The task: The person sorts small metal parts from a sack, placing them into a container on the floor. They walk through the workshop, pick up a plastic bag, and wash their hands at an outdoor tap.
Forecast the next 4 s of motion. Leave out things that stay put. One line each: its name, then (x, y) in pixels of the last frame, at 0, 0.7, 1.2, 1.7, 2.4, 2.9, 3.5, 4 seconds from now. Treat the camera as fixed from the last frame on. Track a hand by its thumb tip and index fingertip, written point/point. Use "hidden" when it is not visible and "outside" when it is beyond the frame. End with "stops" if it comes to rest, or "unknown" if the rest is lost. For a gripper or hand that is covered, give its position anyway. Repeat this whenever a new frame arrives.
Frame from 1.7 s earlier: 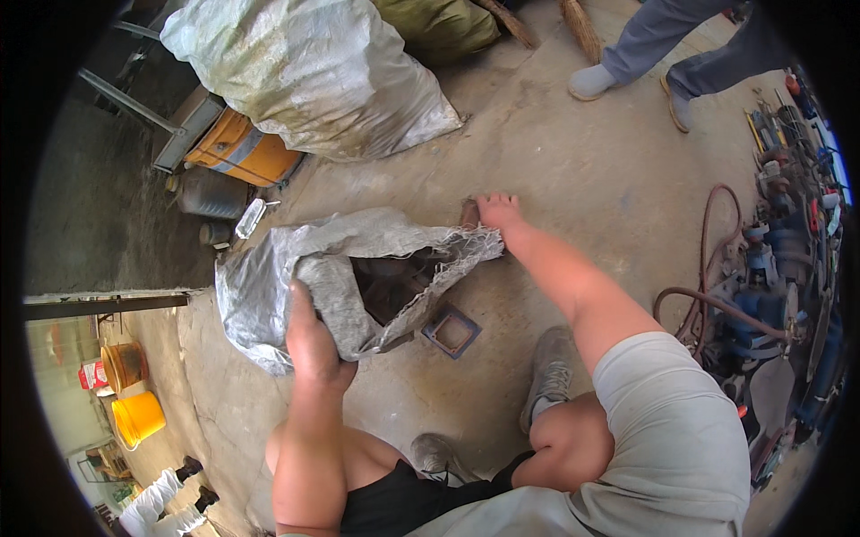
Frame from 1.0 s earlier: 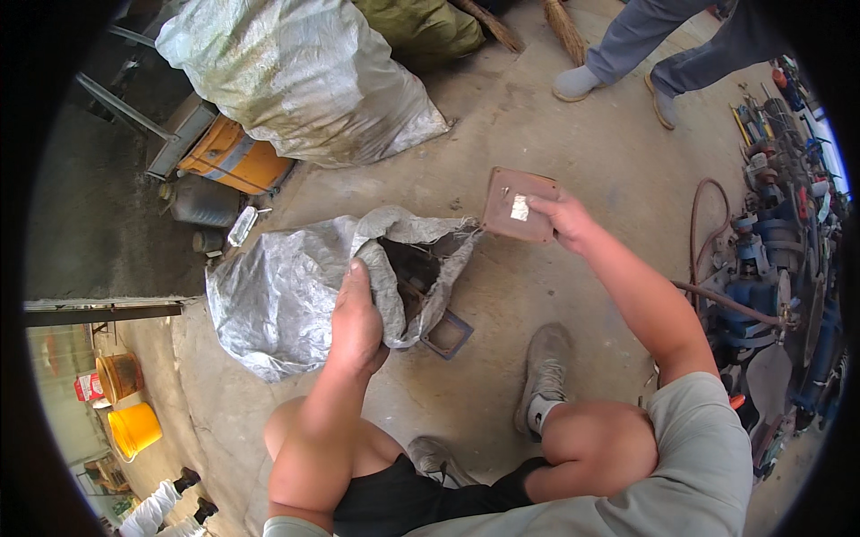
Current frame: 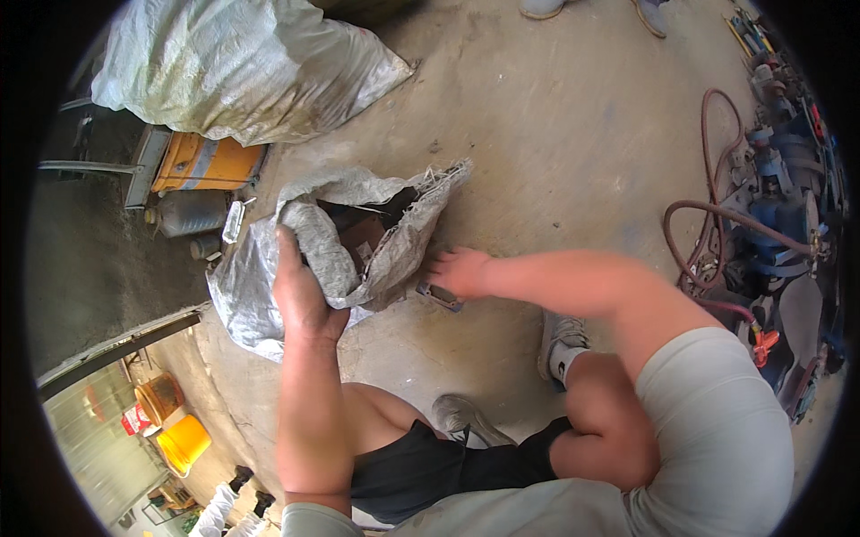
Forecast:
grey woven sack: (325, 252) (289, 281) (278, 283) (309, 270) (316, 261) (397, 310) (402, 376) hidden
blue-edged square metal part: (441, 291) (443, 219) hidden hidden hidden hidden hidden hidden
left hand: (282, 226)/(321, 206) (341, 242)/(366, 233) (298, 251)/(327, 230) (409, 247)/(397, 241) (245, 299)/(319, 308) (417, 434)/(440, 425) (329, 371)/(323, 366) unknown
right hand: (456, 291)/(436, 279) (416, 220)/(412, 211) (404, 225)/(390, 210) (455, 222)/(456, 233) (396, 261)/(445, 330) (469, 467)/(515, 443) outside unknown

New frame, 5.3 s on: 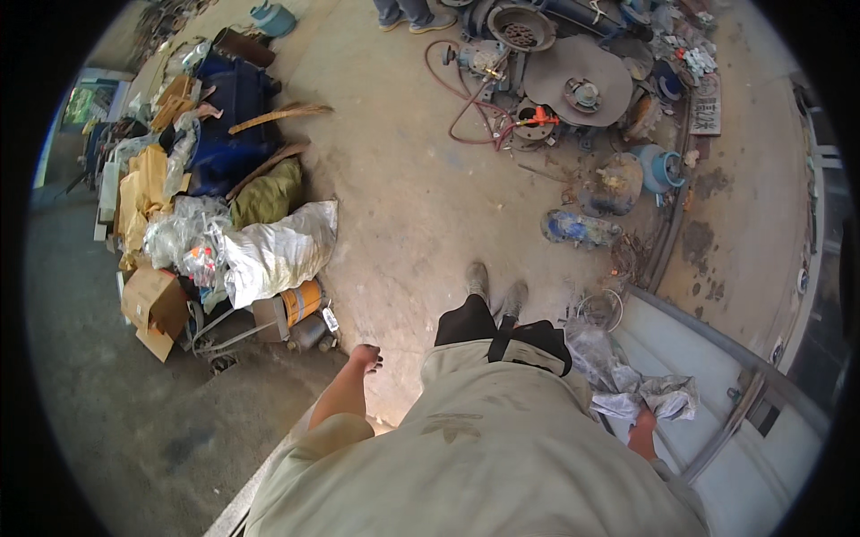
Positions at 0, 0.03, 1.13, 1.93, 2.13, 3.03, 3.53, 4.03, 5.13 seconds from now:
grey woven sack: (621, 383) (620, 384) (651, 314) (721, 139) (719, 134) (697, 131) stops
left hand: (378, 350)/(380, 352) (377, 343)/(379, 345) (439, 193)/(437, 197) (475, 146)/(472, 157) (440, 162)/(439, 176) (422, 229)/(420, 234) (377, 276)/(378, 273) (428, 258)/(432, 255) (426, 265)/(424, 259)
right hand: (644, 397)/(647, 401) (643, 401)/(646, 405) (678, 336)/(682, 333) (745, 150)/(745, 155) (751, 145)/(754, 148) (610, 300)/(610, 301) (569, 238)/(572, 239) (470, 232)/(481, 215) (392, 200)/(394, 196)

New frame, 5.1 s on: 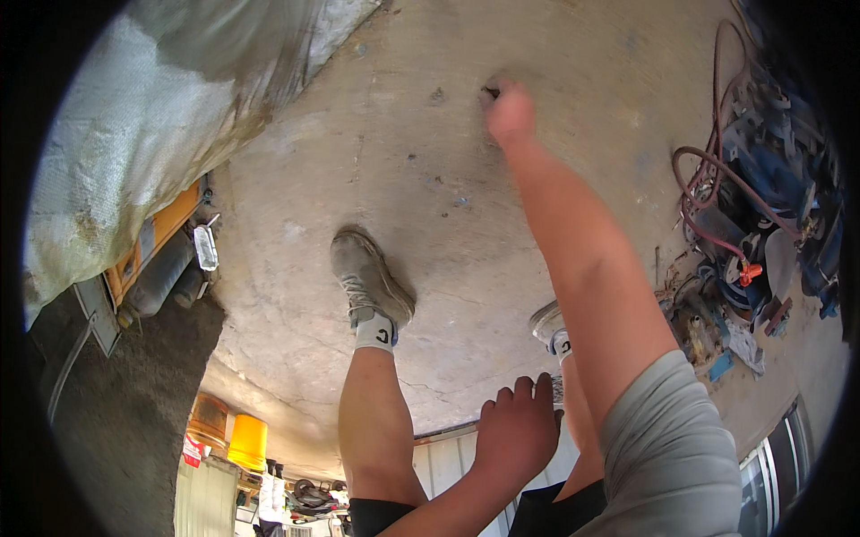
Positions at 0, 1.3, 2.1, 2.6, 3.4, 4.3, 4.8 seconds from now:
left hand: (552, 416)/(541, 379) (551, 430)/(549, 393) (539, 432)/(535, 418) (521, 362)/(509, 337) (138, 141)/(156, 122) unknown
right hand: (486, 95)/(494, 89) (424, 163)/(410, 149) (439, 180)/(455, 174) (637, 352)/(634, 369) (692, 405)/(684, 400) unknown

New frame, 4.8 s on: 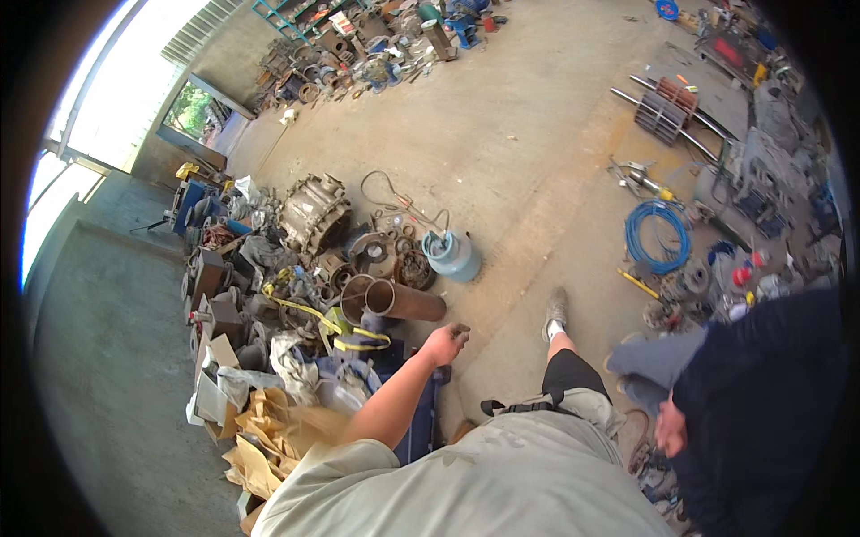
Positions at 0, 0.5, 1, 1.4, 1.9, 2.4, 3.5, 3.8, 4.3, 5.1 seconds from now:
left hand: (462, 340)/(461, 335) (425, 353)/(430, 361) (387, 178)/(387, 186) (388, 174)/(389, 183) (361, 157)/(364, 164) (301, 155)/(303, 162) (263, 180)/(265, 183) (269, 150)/(272, 152) (251, 147)/(257, 148) (260, 143)/(265, 142)
right hand: (629, 407)/(623, 409) (648, 155)/(647, 170) (558, 106)/(554, 109) (468, 69)/(466, 70) (378, 60)/(378, 61) (360, 79)/(359, 79) (273, 128)/(275, 131) (261, 145)/(260, 145) (246, 166)/(247, 166) (239, 163)/(240, 164)

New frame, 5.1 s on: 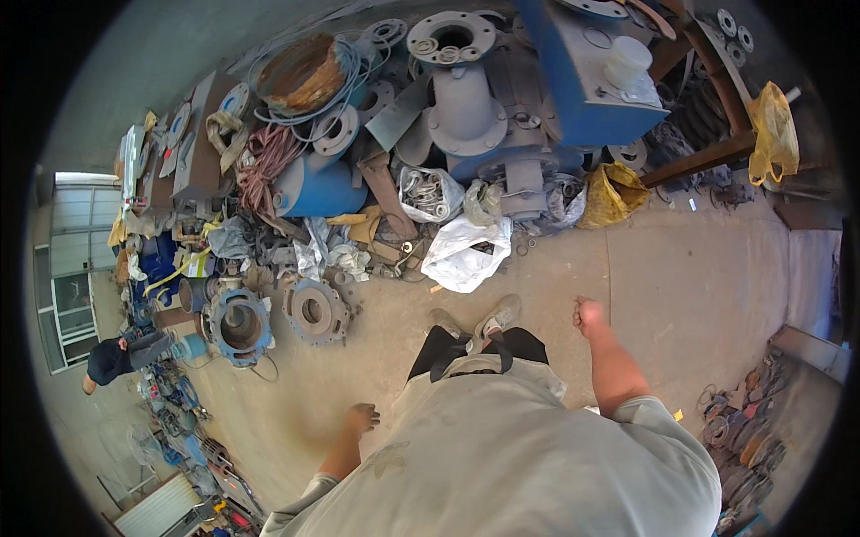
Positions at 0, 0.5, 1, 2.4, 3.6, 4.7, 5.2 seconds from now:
clear plastic bag of parts: (482, 203) (482, 203) (482, 203) (401, 261) (395, 284) stops
small white woven sack: (312, 250) (312, 250) (312, 250) (312, 250) (314, 249) (293, 247) (292, 251)
left hand: (371, 405)/(374, 406) (361, 396)/(366, 397) (369, 432)/(373, 430) (404, 405)/(408, 407) (314, 266)/(313, 262) (281, 253)/(284, 257) (358, 386)/(361, 390)
right hand: (576, 299)/(571, 299) (548, 310)/(544, 309) (480, 239)/(489, 233) (423, 282)/(426, 272) (350, 262)/(367, 263) (310, 232)/(312, 232) (536, 322)/(533, 321)

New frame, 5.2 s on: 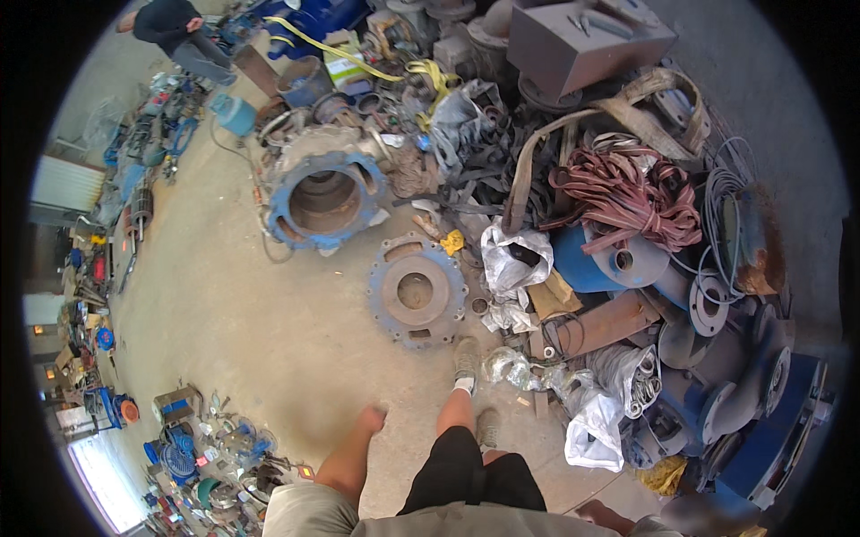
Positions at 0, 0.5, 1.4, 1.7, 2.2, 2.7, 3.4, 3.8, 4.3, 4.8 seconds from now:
left hand: (387, 415)/(380, 415) (350, 508)/(348, 504) (285, 496)/(291, 498) (203, 452)/(217, 442) (174, 438)/(183, 419) (123, 321)/(138, 315) (146, 226)/(151, 238) (152, 148)/(154, 157) (171, 100)/(172, 106) (205, 71)/(204, 76)
right hand: (583, 519)/(578, 513) (582, 396)/(582, 392) (417, 382)/(433, 372) (427, 348)/(432, 341) (156, 240)/(162, 233) (252, 276)/(258, 274) (186, 98)/(193, 97) (213, 98)/(216, 100) (243, 17)/(248, 18) outside

